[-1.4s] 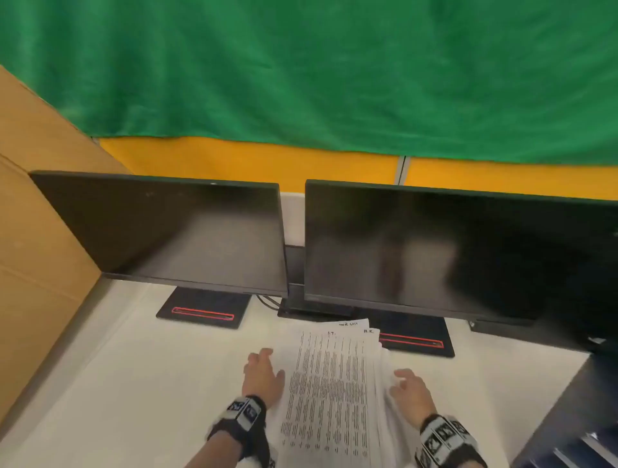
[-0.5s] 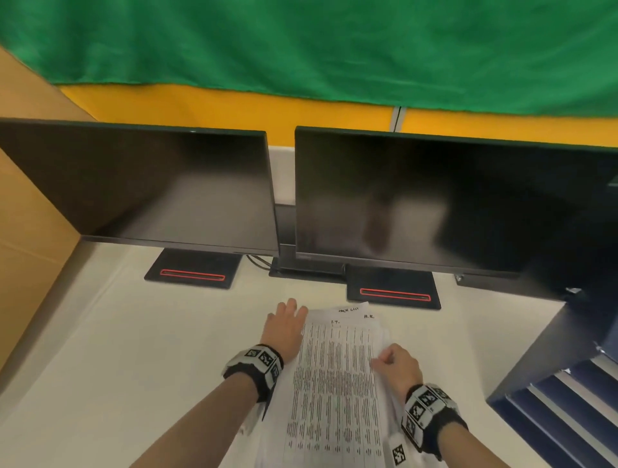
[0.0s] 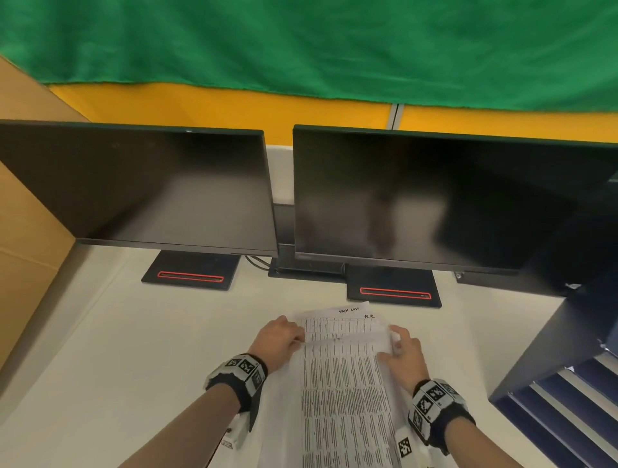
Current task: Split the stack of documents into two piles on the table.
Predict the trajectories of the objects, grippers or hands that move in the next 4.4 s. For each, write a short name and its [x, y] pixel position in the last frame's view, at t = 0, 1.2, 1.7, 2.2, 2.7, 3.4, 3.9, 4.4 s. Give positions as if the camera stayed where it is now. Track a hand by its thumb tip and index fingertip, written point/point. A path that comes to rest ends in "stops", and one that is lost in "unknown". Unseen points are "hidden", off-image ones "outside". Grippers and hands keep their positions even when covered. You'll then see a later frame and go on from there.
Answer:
left hand: [300, 334]/[301, 338] [304, 324]/[309, 315] [306, 326]/[300, 324] [296, 324]/[296, 320] [306, 320]/[308, 325] [304, 327]/[299, 326] [311, 334]/[315, 339] [295, 319]/[293, 316]
right hand: [381, 355]/[384, 331] [372, 356]/[372, 355] [373, 358]/[372, 356] [370, 350]/[368, 349] [376, 349]/[375, 342] [374, 355]/[372, 351] stops

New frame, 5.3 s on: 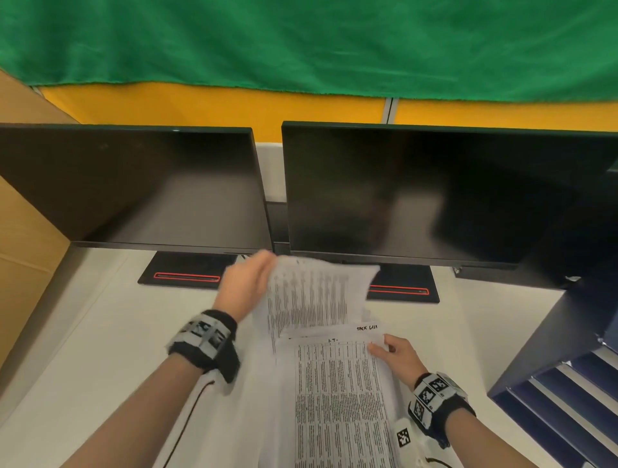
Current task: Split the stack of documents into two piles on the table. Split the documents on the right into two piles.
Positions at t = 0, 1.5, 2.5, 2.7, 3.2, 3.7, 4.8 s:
stack of printed documents: [338, 405] [327, 390] [348, 395] [348, 393] [325, 393] [342, 396] [311, 390]
printed sheet marked I.T.: [314, 307] [300, 393] [303, 401] [307, 400] [190, 406] [186, 398] hidden
printed sheet marked I.T.: hidden [380, 380] [380, 377] [383, 376] [374, 386] [372, 389] [170, 397]
left hand: [272, 264]/[273, 261] [273, 331]/[274, 333] [279, 353]/[292, 348] [289, 345]/[300, 342] [172, 327]/[184, 323] [369, 326]/[366, 319] [193, 310]/[202, 301]
right hand: [365, 346]/[367, 350] [385, 326]/[382, 319] [383, 337]/[375, 335] [383, 336]/[376, 338] [383, 335]/[376, 341] [375, 336]/[372, 338] [358, 348]/[356, 344]

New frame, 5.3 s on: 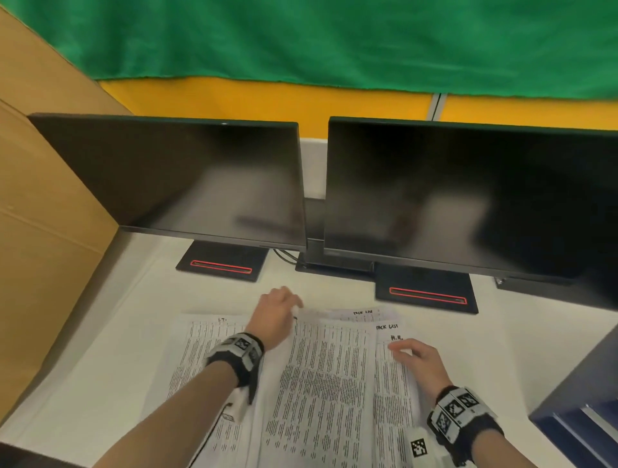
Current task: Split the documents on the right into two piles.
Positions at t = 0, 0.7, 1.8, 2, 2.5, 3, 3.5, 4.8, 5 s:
stack of printed documents: [340, 390] [359, 397] [362, 404] [363, 407] [363, 409] [367, 410] [370, 410] [363, 405] [365, 405]
printed sheet marked I.T.: hidden hidden hidden hidden [370, 328] [368, 332] [357, 320] [205, 379] [205, 379]
left hand: [287, 311]/[303, 305] [359, 331]/[356, 333] [353, 335]/[353, 335] [320, 313]/[327, 312] [343, 330]/[344, 331] [342, 317]/[338, 316] [316, 301]/[305, 296] [342, 320]/[339, 320] [353, 329]/[347, 332]
right hand: [393, 354]/[388, 350] [391, 352]/[408, 325] [395, 351]/[392, 347] [399, 361]/[396, 360] [401, 361]/[401, 343] [401, 366]/[401, 359] [410, 363]/[407, 351] [402, 355]/[397, 344] [400, 353]/[400, 339]

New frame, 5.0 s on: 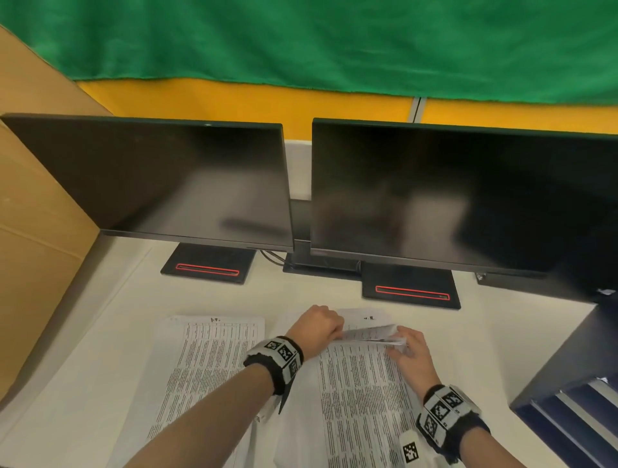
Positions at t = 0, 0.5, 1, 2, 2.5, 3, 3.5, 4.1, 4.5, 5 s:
printed sheet marked I.T.: hidden hidden hidden hidden [335, 323] [346, 320] [346, 302] [210, 352] [210, 392] [190, 386]
left hand: [341, 327]/[335, 330] [322, 316]/[327, 311] [313, 307]/[311, 305] [318, 321]/[316, 320] [305, 310]/[307, 304] [322, 306]/[313, 310] [305, 255]/[314, 252] [169, 286]/[174, 292] [217, 308]/[224, 299] [318, 314]/[322, 306]
right hand: [387, 350]/[386, 336] [394, 350]/[394, 349] [401, 353]/[398, 353] [393, 354]/[388, 342] [389, 354]/[388, 350] [397, 346]/[391, 336] [402, 351]/[397, 345] [403, 350]/[401, 345] [396, 347]/[391, 343] [402, 353]/[392, 342]

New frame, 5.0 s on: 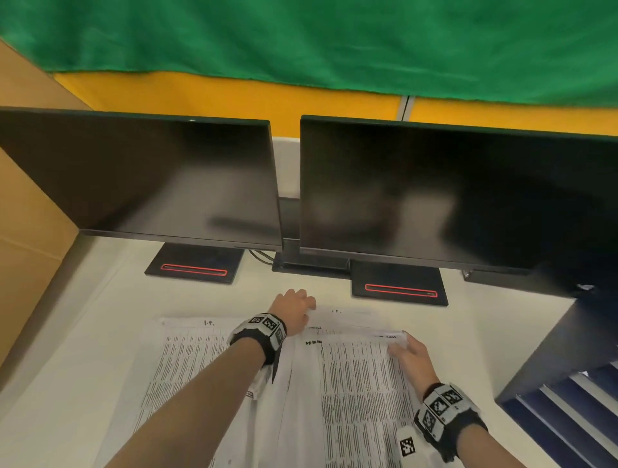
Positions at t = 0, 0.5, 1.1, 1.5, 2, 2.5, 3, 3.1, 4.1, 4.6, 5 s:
printed sheet marked I.T.: hidden hidden hidden hidden [341, 328] [333, 306] [195, 343] [186, 364] [181, 383] stops
left hand: [307, 314]/[312, 305] [308, 317]/[307, 314] [318, 323]/[312, 327] [316, 325]/[315, 322] [309, 318]/[308, 315] [290, 266]/[300, 261] [174, 261]/[182, 256] [177, 280]/[184, 273] [319, 328]/[320, 331] [281, 324]/[287, 318] [293, 326]/[301, 328]
right hand: [391, 351]/[381, 340] [381, 346]/[383, 338] [378, 343]/[374, 337] [378, 342]/[387, 328] [370, 348]/[374, 345] [386, 354]/[390, 352] [393, 355]/[392, 351] [391, 355]/[390, 350] [387, 360]/[402, 338] [388, 368]/[392, 366] [385, 365]/[385, 353]

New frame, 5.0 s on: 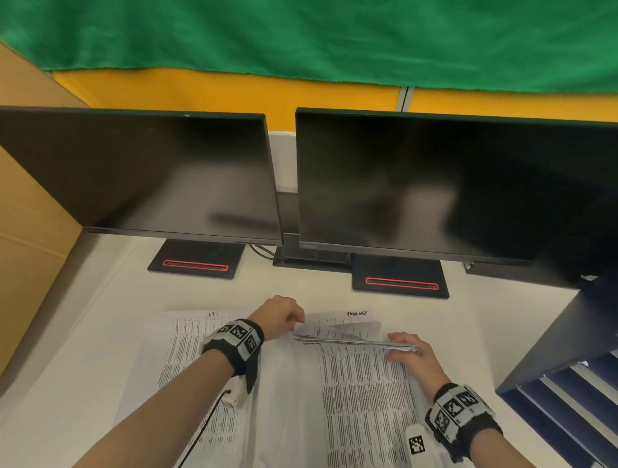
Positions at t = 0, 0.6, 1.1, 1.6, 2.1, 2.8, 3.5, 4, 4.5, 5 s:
stack of printed documents: [350, 399] [348, 377] [345, 379] [351, 390] [350, 395] [347, 395] [344, 397] [343, 397] [349, 407] [344, 389]
printed sheet marked Admin: hidden hidden hidden hidden hidden hidden [333, 328] [327, 307] [299, 287] [348, 401]
left hand: [293, 320]/[301, 322] [290, 295]/[293, 285] [307, 318]/[316, 301] [299, 322]/[303, 315] [311, 326]/[311, 317] [314, 339]/[309, 341] [293, 327]/[287, 324] [293, 280]/[286, 286] [231, 223]/[235, 227] [307, 330]/[309, 332]
right hand: [386, 357]/[385, 346] [391, 325]/[399, 317] [396, 329]/[394, 331] [406, 350]/[397, 336] [396, 350]/[391, 350] [384, 348]/[381, 347] [379, 348]/[379, 350] [376, 339]/[372, 336] [377, 336]/[373, 346] [383, 324]/[368, 337]

